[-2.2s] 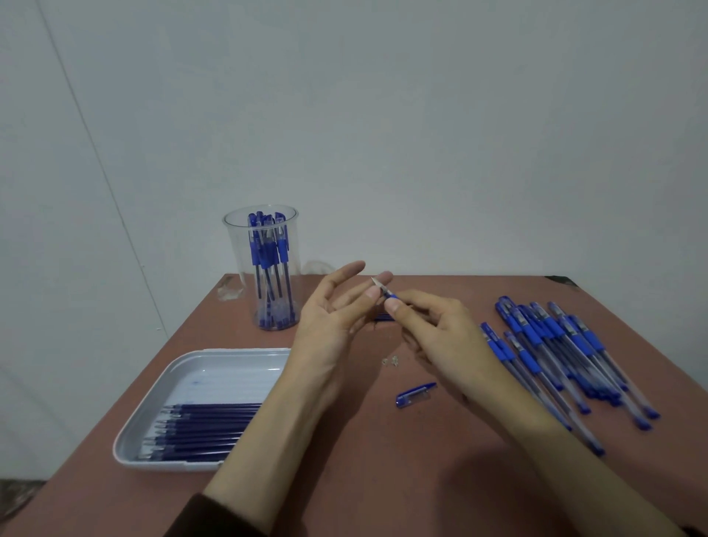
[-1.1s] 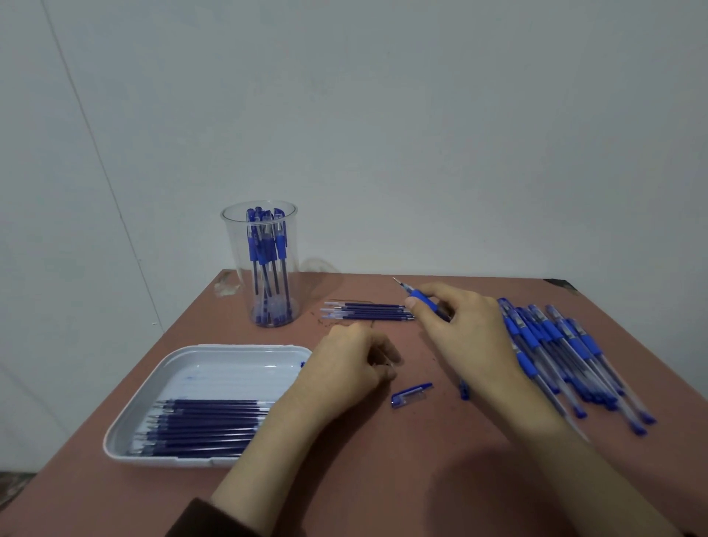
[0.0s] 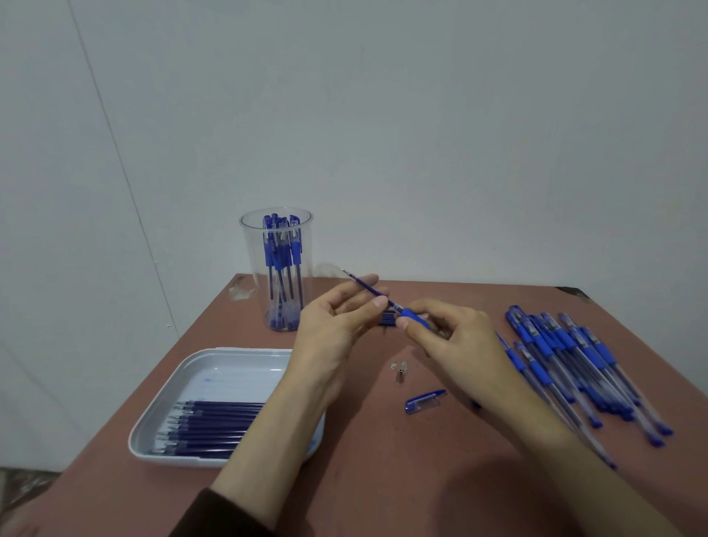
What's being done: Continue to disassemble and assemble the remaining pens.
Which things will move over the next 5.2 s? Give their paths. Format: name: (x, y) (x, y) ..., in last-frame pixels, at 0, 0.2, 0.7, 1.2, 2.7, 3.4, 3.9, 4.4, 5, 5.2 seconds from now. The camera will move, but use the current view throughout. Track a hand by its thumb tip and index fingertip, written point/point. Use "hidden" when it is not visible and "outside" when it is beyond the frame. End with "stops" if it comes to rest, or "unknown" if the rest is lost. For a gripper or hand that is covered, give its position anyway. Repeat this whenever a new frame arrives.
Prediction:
clear pen with blue grip: (423, 323) (423, 326) (459, 313) (457, 312) (356, 357) (381, 335) (444, 293) (435, 305) (436, 313) (436, 312)
blue ink refill: (373, 290) (359, 288) (364, 251) (389, 306) hidden hidden hidden hidden hidden hidden
blue ink refill: hidden hidden hidden hidden (248, 406) (325, 336) (380, 262) (349, 263) stops
left hand: (385, 302)/(381, 277) (364, 285)/(363, 272) (358, 257)/(374, 236) (383, 304)/(393, 302) (251, 408)/(268, 395) (320, 331)/(333, 328) (410, 274)/(413, 275) (370, 261)/(378, 266) (375, 266)/(380, 274) (375, 266)/(380, 275)
right hand: (397, 319)/(389, 319) (398, 323)/(398, 330) (435, 304)/(431, 306) (438, 303)/(435, 306) (332, 357)/(334, 354) (348, 338)/(348, 337) (408, 284)/(410, 289) (418, 296)/(409, 292) (414, 306)/(410, 294) (414, 307)/(410, 295)

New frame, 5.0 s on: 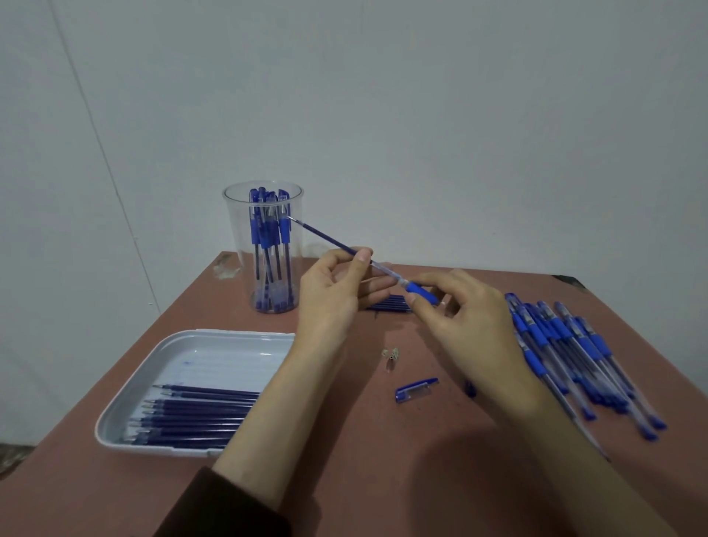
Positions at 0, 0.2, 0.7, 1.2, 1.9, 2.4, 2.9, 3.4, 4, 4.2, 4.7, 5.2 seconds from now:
clear pen with blue grip: (431, 299) (431, 298) (430, 299) (430, 299) (450, 304) (440, 281) (433, 296) (426, 295) (426, 297) (427, 297) (428, 297) (430, 324)
silver pen tip cone: (391, 362) (391, 362) (391, 362) (391, 362) (391, 362) (381, 272) (389, 268) (399, 271) (403, 266) (405, 268) (406, 266) (401, 273)
blue ink refill: (344, 247) (345, 247) (345, 251) (346, 252) (447, 290) (415, 257) (403, 277) hidden hidden hidden hidden hidden
left hand: (369, 247)/(374, 256) (369, 248)/(374, 257) (367, 251)/(373, 261) (369, 252)/(376, 261) (400, 313)/(408, 309) (390, 277)/(386, 253) (390, 271)/(385, 245) (403, 281)/(396, 243) (405, 265)/(408, 260) (402, 264)/(411, 264) (406, 265)/(412, 263) (404, 268)/(413, 269)
right hand: (408, 291)/(405, 278) (409, 292)/(405, 280) (405, 293)/(404, 278) (406, 294)/(406, 276) (436, 262)/(420, 255) (419, 275)/(416, 266) (407, 288)/(401, 279) (408, 285)/(397, 280) (406, 280)/(392, 274) (408, 279)/(395, 272) (407, 281)/(398, 270) (404, 286)/(393, 305)

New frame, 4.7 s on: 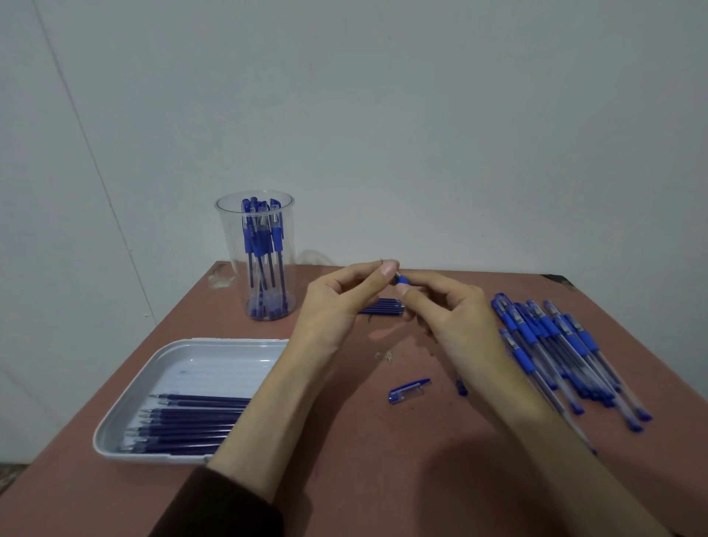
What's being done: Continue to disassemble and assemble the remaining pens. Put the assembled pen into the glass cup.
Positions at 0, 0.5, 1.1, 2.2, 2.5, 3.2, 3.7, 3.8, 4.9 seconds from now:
clear pen with blue grip: (417, 299) (420, 325) (440, 295) (426, 306) (417, 311) (263, 119) (264, 244) (265, 250) hidden
blue and clear pen cap: (409, 390) (409, 390) (406, 350) (373, 299) (365, 301) (266, 55) (256, 194) (255, 201) hidden
silver pen tip cone: (394, 270) (390, 276) (416, 271) hidden hidden hidden hidden hidden hidden
clear pen with blue grip: (461, 386) (461, 386) (461, 386) (461, 386) (461, 386) hidden hidden hidden (457, 367)
left hand: (394, 268)/(401, 266) (393, 271)/(402, 272) (414, 353)/(402, 353) (392, 294)/(388, 297) (386, 296)/(382, 300) (280, 250)/(213, 188) (278, 249)/(215, 187) (277, 249)/(215, 188) (404, 306)/(408, 273)
right hand: (396, 285)/(387, 274) (394, 289)/(383, 307) (423, 281)/(416, 286) (398, 304)/(399, 306) (389, 307)/(390, 311) (264, 98)/(263, 93) (255, 197)/(268, 210) (257, 198)/(274, 213) (456, 338)/(449, 323)

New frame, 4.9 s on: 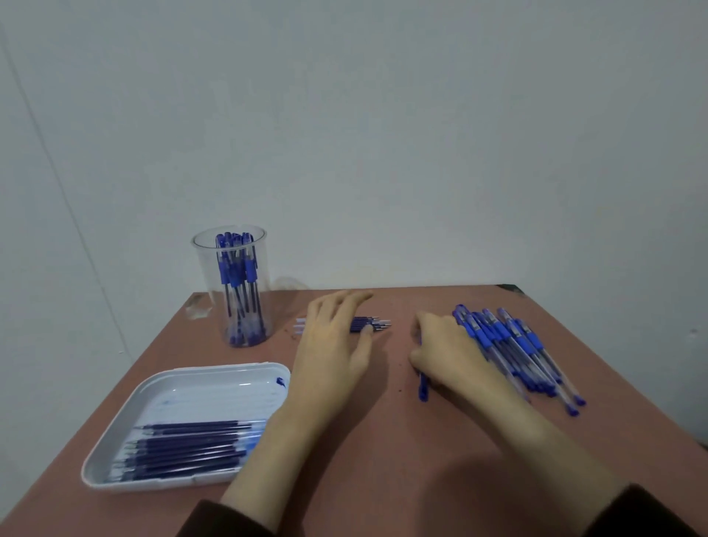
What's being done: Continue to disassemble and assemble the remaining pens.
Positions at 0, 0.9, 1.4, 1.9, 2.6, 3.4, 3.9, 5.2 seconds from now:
clear pen with blue grip: (423, 374) (386, 326) (399, 326) (398, 320) (368, 335) (375, 314) (379, 319) (379, 343)
blue and clear pen cap: hidden (354, 308) (345, 317) (384, 406) stops
silver pen tip cone: hidden hidden (376, 310) (373, 299) (336, 292) (352, 287) (312, 287) (358, 380)
left hand: (370, 322)/(373, 293) (348, 308)/(353, 297) (338, 310)/(338, 305) (384, 390)/(380, 386) (342, 292)/(353, 290) (340, 298)/(331, 271) (320, 290)/(321, 283) (323, 285)/(327, 282)
right hand: (421, 347)/(414, 335) (356, 310)/(346, 310) (378, 324)/(378, 312) (380, 312)/(374, 302) (347, 300)/(336, 329) (360, 300)/(352, 296) (356, 309)/(354, 310) (355, 321)/(343, 327)

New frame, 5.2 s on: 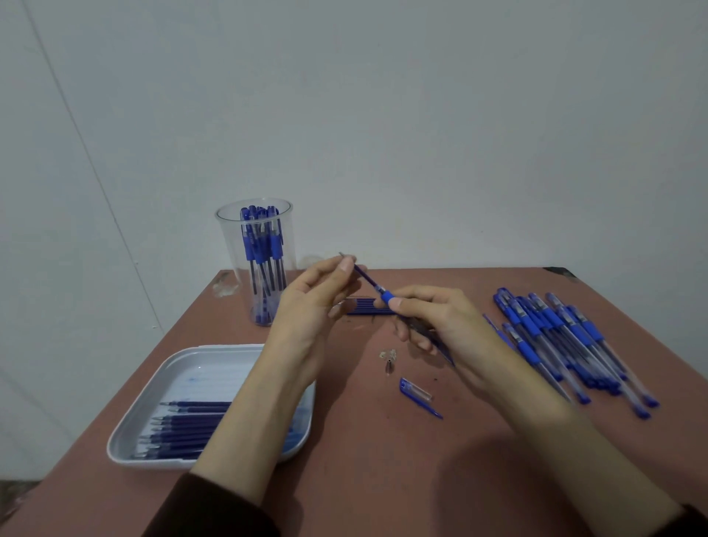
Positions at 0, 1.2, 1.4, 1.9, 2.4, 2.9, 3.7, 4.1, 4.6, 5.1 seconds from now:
clear pen with blue grip: (416, 327) (456, 281) (452, 281) (435, 290) (373, 335) (373, 336) (429, 296) (428, 301) (425, 309) (428, 314)
blue ink refill: (376, 286) (397, 302) (397, 303) (387, 302) hidden hidden hidden hidden hidden hidden
blue ink refill: hidden hidden hidden hidden hidden (234, 408) (341, 296) (342, 298) (345, 305) (383, 259)
left hand: (353, 262)/(358, 259) (386, 302)/(385, 302) (392, 306)/(384, 310) (379, 305)/(385, 297) (258, 369)/(264, 367) (237, 410)/(246, 404) (335, 303)/(369, 283) (332, 305)/(369, 287) (337, 306)/(376, 288) (356, 275)/(384, 252)
right hand: (388, 303)/(374, 309) (443, 269)/(437, 266) (440, 269)/(433, 268) (420, 283)/(413, 280) (357, 331)/(350, 338) (357, 332)/(351, 339) (414, 295)/(402, 287) (415, 300)/(401, 290) (407, 307)/(394, 294) (403, 290)/(393, 277)

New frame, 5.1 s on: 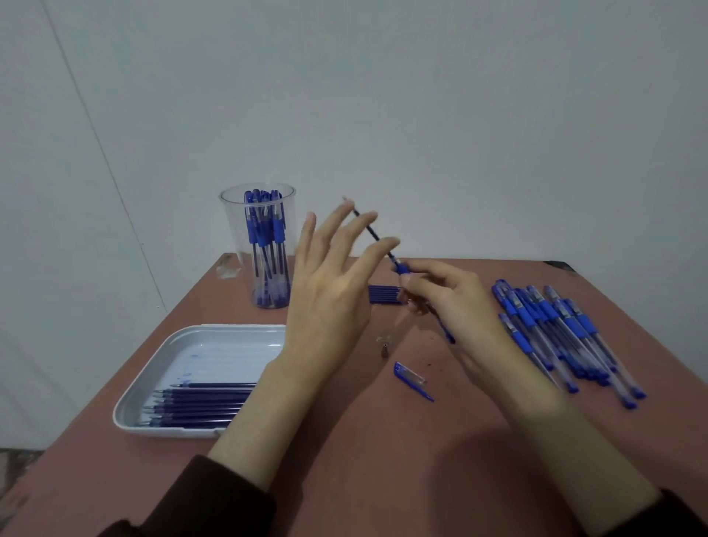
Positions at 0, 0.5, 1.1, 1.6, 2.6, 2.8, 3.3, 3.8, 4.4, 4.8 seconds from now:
clear pen with blue grip: (425, 300) (428, 293) (405, 291) (416, 293) (389, 320) (386, 333) (383, 331) (391, 341) (355, 304) (371, 308)
blue and clear pen cap: (412, 380) (412, 380) (412, 380) (412, 380) (412, 380) (412, 380) (412, 380) (412, 380) (418, 384) (452, 254)
silver pen tip cone: (385, 351) (386, 348) (357, 265) (371, 276) (386, 246) (405, 267) (406, 263) (409, 269) (366, 240) (411, 254)
blue ink refill: (383, 245) (426, 281) (376, 271) hidden hidden hidden hidden hidden hidden hidden
left hand: (356, 260)/(384, 238) (386, 340)/(404, 335) (364, 268)/(362, 259) (374, 277)/(367, 256) (390, 270)/(408, 273) (404, 284)/(420, 288) (405, 286)/(417, 289) (415, 296)/(418, 299) (366, 257)/(382, 267) (389, 281)/(403, 273)
right hand: (401, 277)/(392, 263) (418, 263)/(405, 253) (390, 285)/(381, 275) (390, 287)/(377, 277) (408, 252)/(391, 244) (406, 261)/(392, 264) (396, 264)/(391, 272) (404, 266)/(390, 274) (390, 390)/(402, 377) (457, 243)/(444, 245)

